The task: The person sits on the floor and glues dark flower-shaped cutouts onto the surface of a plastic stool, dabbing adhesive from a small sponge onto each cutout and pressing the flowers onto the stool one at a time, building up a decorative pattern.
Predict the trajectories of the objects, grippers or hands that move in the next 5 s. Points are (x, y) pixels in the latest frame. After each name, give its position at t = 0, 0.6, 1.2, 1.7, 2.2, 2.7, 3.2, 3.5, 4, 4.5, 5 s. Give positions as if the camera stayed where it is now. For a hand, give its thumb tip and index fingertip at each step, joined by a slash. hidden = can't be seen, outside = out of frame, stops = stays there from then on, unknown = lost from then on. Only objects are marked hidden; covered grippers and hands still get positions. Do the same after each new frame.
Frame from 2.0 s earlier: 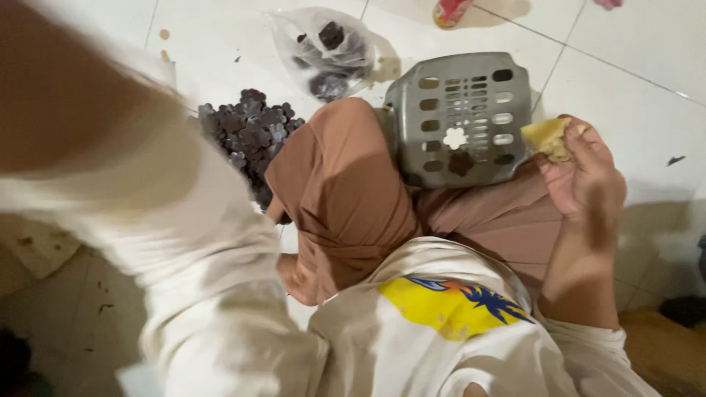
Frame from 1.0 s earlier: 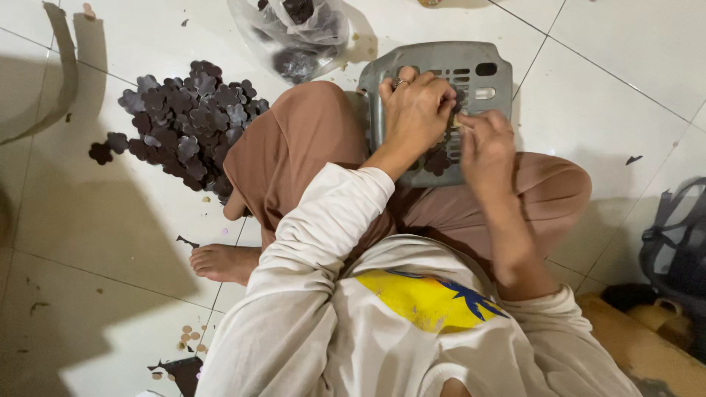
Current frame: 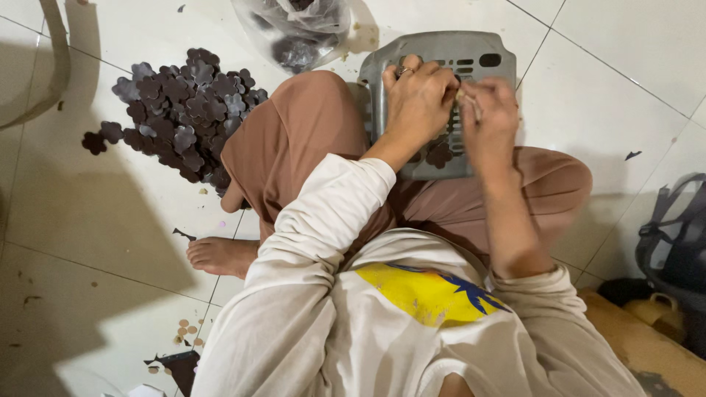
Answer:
yellow sponge: (466, 99) (488, 121) (502, 108) (466, 89) (467, 98) (471, 109) (465, 102) (462, 124) (465, 121) (505, 98) (520, 86)
dark flower cutout: (438, 154) (438, 154) (451, 120) (459, 99) (457, 101) (449, 88) (446, 82) (452, 85) (452, 82) (453, 73) (454, 71)
left hand: (450, 90)/(450, 91) (300, 68)/(297, 54) (450, 119)/(457, 104) (456, 91)/(458, 88) (453, 93)/(457, 91) (454, 87)/(455, 83) (453, 88)/(453, 82) (452, 85)/(453, 82) (455, 67)/(457, 64) (453, 103)/(456, 78) (464, 82)/(467, 81)
right hand: (469, 99)/(467, 88) (493, 117)/(493, 107) (501, 104)/(504, 94) (475, 95)/(474, 86) (476, 102)/(477, 97) (464, 106)/(466, 100) (461, 100)/(465, 91) (459, 121)/(460, 113) (470, 115)/(468, 110) (523, 98)/(512, 86) (541, 83)/(527, 69)

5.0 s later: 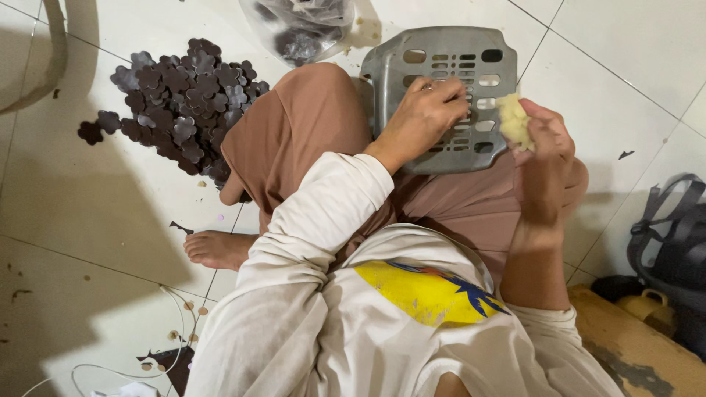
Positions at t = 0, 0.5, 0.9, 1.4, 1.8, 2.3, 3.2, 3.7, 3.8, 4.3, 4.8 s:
yellow sponge: (513, 121) (458, 105) (481, 97) (448, 116) (451, 108) (467, 89) (464, 101) (471, 106) (478, 107) (452, 119) (452, 111)
dark flower cutout: (451, 118) (453, 118) (451, 115) (451, 110) (446, 100) (454, 108) (446, 107) (448, 106) (452, 105) (450, 101) (446, 88)
left hand: (459, 114)/(462, 113) (442, 124)/(444, 125) (435, 117)/(437, 114) (437, 113)/(433, 110) (438, 105)/(437, 100) (438, 109)/(441, 91) (438, 103)/(441, 85) (436, 105)/(442, 100) (438, 108)/(442, 103) (438, 106)/(438, 101) (438, 98)/(446, 84)
right hand: (533, 120)/(520, 105) (469, 106)/(466, 99) (495, 97)/(486, 88) (447, 128)/(448, 121) (457, 114)/(456, 107) (468, 91)/(465, 87) (450, 99)/(452, 93) (464, 105)/(464, 99) (473, 106)/(472, 100) (454, 119)/(453, 114) (450, 109)/(451, 103)

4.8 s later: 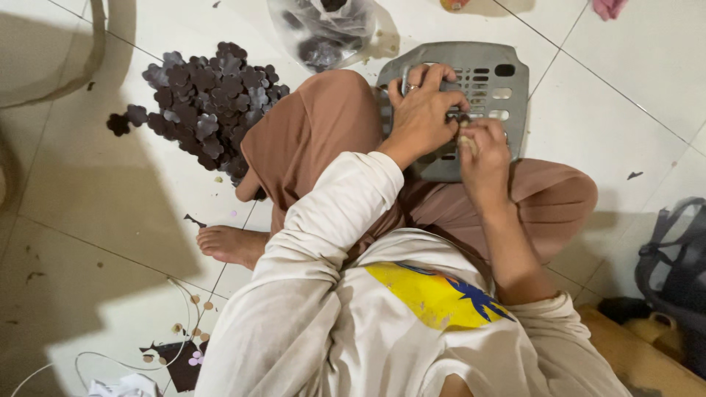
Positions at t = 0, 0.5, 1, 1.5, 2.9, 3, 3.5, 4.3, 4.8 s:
yellow sponge: (467, 141) (478, 147) (484, 145) (485, 146) (483, 151) (482, 151) (476, 151) (463, 143) (469, 136)
dark flower cutout: (462, 119) (469, 126) (279, 43) hidden hidden hidden hidden hidden hidden
stack of dark flower cutouts: hidden hidden hidden hidden (330, 0) (340, 4) (386, 41) (451, 94) (448, 96)
clear plastic bag of cutouts: (322, 30) (322, 30) (322, 30) (326, 13) (334, 18) (342, 24) stops
left hand: (453, 128)/(462, 116) (457, 128)/(459, 121) (286, 39)/(275, 35) outside outside (345, 4)/outside (352, 66)/(339, 63) (438, 94)/(440, 71) (429, 89)/(438, 74)
right hand: (465, 140)/(466, 133) (470, 143)/(473, 140) (475, 138)/(478, 136) (476, 140)/(479, 137) (474, 146)/(477, 142) (474, 148)/(477, 142) (466, 144)/(470, 139) (456, 129)/(459, 123) (460, 118)/(462, 109)

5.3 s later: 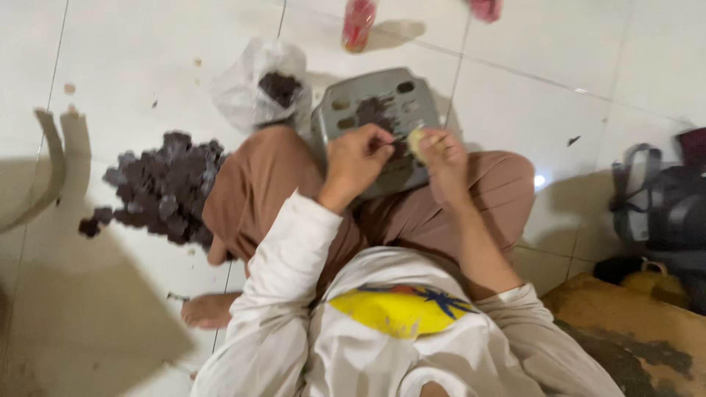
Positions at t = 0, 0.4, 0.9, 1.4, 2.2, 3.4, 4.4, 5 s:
yellow sponge: (420, 142) (401, 154) (418, 175) (405, 166) (418, 161) (442, 135) (425, 167) (446, 173)
dark flower cutout: (396, 147) (390, 154) (404, 165) (397, 164) (406, 167) (411, 160) (415, 175) (424, 179)
left hand: (390, 149)/(387, 141) (387, 159)/(388, 151) (392, 163)/(393, 154) (391, 162)/(394, 156) (394, 158)/(391, 158) (400, 166)/(401, 155) (407, 168)/(405, 167) (425, 195)/(422, 165)
right hand: (423, 132)/(421, 124) (405, 154)/(404, 148) (425, 175)/(418, 169) (413, 169)/(409, 162) (426, 160)/(417, 157) (436, 133)/(437, 127) (424, 179)/(424, 173) (437, 167)/(440, 161)

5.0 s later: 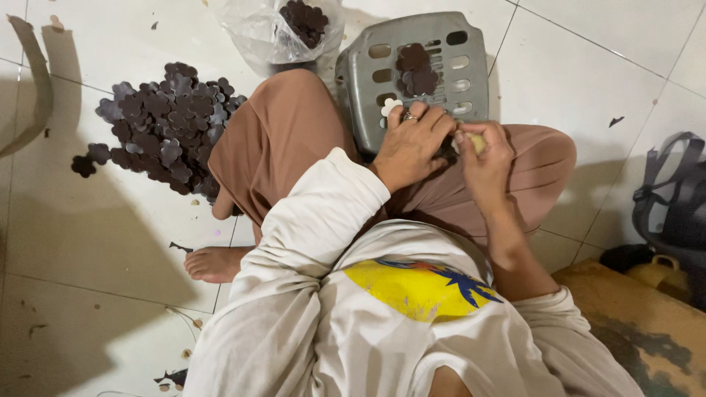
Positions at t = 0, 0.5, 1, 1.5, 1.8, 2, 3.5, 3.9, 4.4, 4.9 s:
yellow sponge: (471, 142) (479, 118) (451, 130) (446, 122) (459, 129) (469, 122) (471, 118) (467, 119) (457, 130) (453, 128)
dark flower cutout: (448, 147) (452, 126) (444, 121) (442, 127) (446, 121) (448, 123) (450, 128) (450, 129) (446, 132) (444, 133)
left hand: (445, 164)/(448, 130) (438, 129)/(434, 124) (436, 131)/(431, 132) (437, 130)/(433, 126) (437, 130)/(431, 130) (438, 128)/(432, 127) (438, 133)/(436, 130) (434, 135)/(434, 137) (436, 133)/(434, 135) (438, 129)/(434, 132)
right hand: (462, 134)/(466, 128) (480, 116)/(483, 104) (463, 136)/(460, 130) (455, 122)/(449, 114) (469, 133)/(462, 126) (470, 123)/(466, 116) (465, 120)/(462, 113) (475, 122)/(463, 112) (469, 127)/(456, 119) (461, 131)/(458, 123)

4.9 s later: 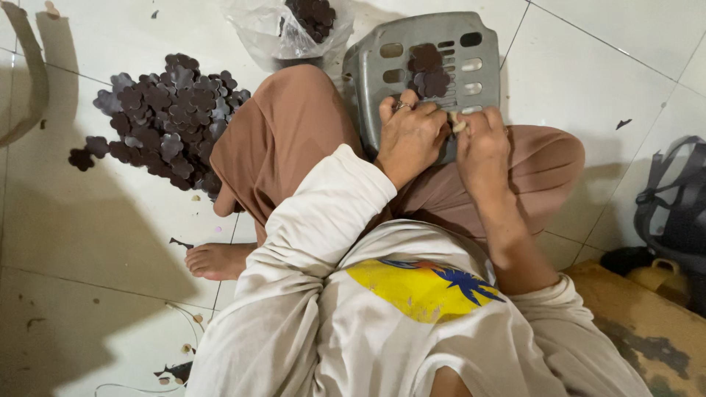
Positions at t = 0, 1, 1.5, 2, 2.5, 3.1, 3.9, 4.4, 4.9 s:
yellow sponge: (458, 125) (478, 106) (475, 107) (478, 101) (475, 80) (466, 91) (471, 101) (471, 105) (473, 99)
dark flower cutout: (449, 130) (436, 116) (434, 115) (438, 116) (440, 119) (435, 111) (432, 112) (434, 109) (438, 112)
left hand: (442, 126)/(439, 129) (464, 120)/(466, 96) (457, 120)/(460, 99) (466, 122)/(463, 93) (458, 118)/(466, 85) (462, 107)/(462, 85) (457, 108)/(466, 91) (457, 110)/(465, 95) (458, 107)/(464, 86)
right hand: (466, 128)/(463, 120) (485, 125)/(482, 103) (482, 114)/(484, 97) (491, 102)/(498, 86) (476, 107)/(486, 71) (476, 100)/(484, 81) (474, 100)/(485, 97) (475, 104)/(488, 100) (481, 95)/(492, 94)

